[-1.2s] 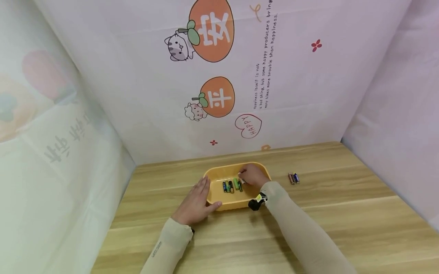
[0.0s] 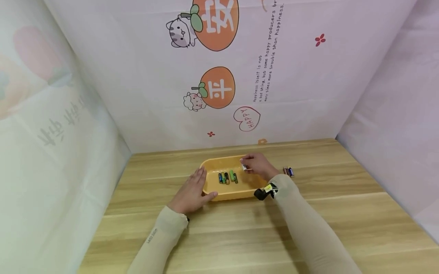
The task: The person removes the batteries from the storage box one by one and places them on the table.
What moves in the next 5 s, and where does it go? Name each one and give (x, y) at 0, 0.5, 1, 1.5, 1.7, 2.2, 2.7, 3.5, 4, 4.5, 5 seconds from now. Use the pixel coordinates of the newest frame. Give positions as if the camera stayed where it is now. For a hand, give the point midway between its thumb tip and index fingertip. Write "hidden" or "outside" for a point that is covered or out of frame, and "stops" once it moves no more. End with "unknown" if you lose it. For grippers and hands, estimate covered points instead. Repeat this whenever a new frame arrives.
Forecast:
white battery: (244, 166) (251, 162) (261, 162) (269, 165) (273, 164) (284, 166) (293, 168) (297, 171) stops
right hand: (245, 161) (253, 157) (262, 156) (271, 159) (275, 158) (285, 159) (295, 161) (300, 165) stops

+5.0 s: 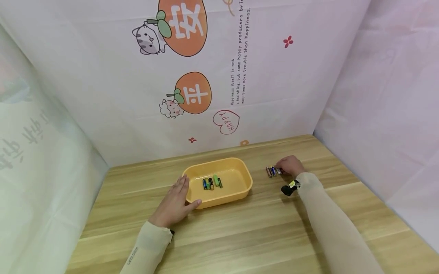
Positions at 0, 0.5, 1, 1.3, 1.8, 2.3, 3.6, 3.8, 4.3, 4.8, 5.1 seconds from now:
right hand: (280, 166) (283, 164) (283, 168) (282, 168) (283, 169) (285, 166) (246, 154) (242, 156) (231, 161) (227, 166) (225, 169)

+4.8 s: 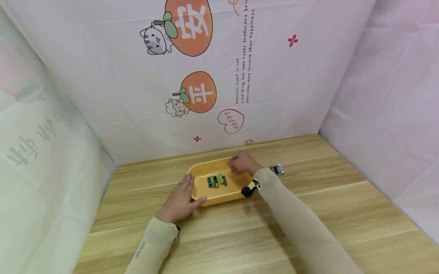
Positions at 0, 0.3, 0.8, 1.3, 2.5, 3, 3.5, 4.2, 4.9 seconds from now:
dark green and black battery: (224, 180) (224, 180) (224, 180) (225, 180) (226, 176) (223, 172) (228, 167) (240, 161) (248, 160)
right hand: (232, 164) (230, 168) (230, 176) (231, 178) (228, 169) (224, 168) (229, 164) (240, 157) (249, 156)

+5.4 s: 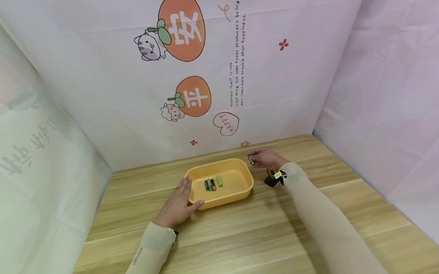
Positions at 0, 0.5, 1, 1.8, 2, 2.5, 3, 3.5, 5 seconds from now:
dark green and black battery: (251, 160) (261, 160) (268, 160) (277, 162) (279, 163) (281, 165) (280, 168) stops
right hand: (253, 156) (264, 157) (271, 156) (279, 158) (281, 160) (284, 161) (282, 164) stops

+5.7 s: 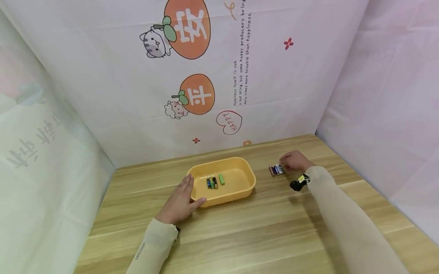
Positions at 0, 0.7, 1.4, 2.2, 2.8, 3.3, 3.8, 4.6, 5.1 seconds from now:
right hand: (285, 162) (274, 157) (256, 155) (231, 165) (222, 176) (225, 179) (226, 179) (224, 176) (223, 169)

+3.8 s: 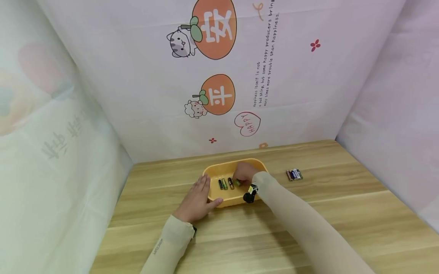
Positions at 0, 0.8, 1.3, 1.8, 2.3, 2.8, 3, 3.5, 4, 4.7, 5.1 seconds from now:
light green battery: (237, 182) (238, 179) (239, 174) (243, 171) (252, 168) (262, 167) (265, 166) (275, 164) (290, 162) (302, 167) (303, 171)
right hand: (242, 181) (240, 178) (240, 171) (244, 168) (252, 165) (262, 162) (266, 162) (277, 161) (291, 159) (303, 163) (305, 167)

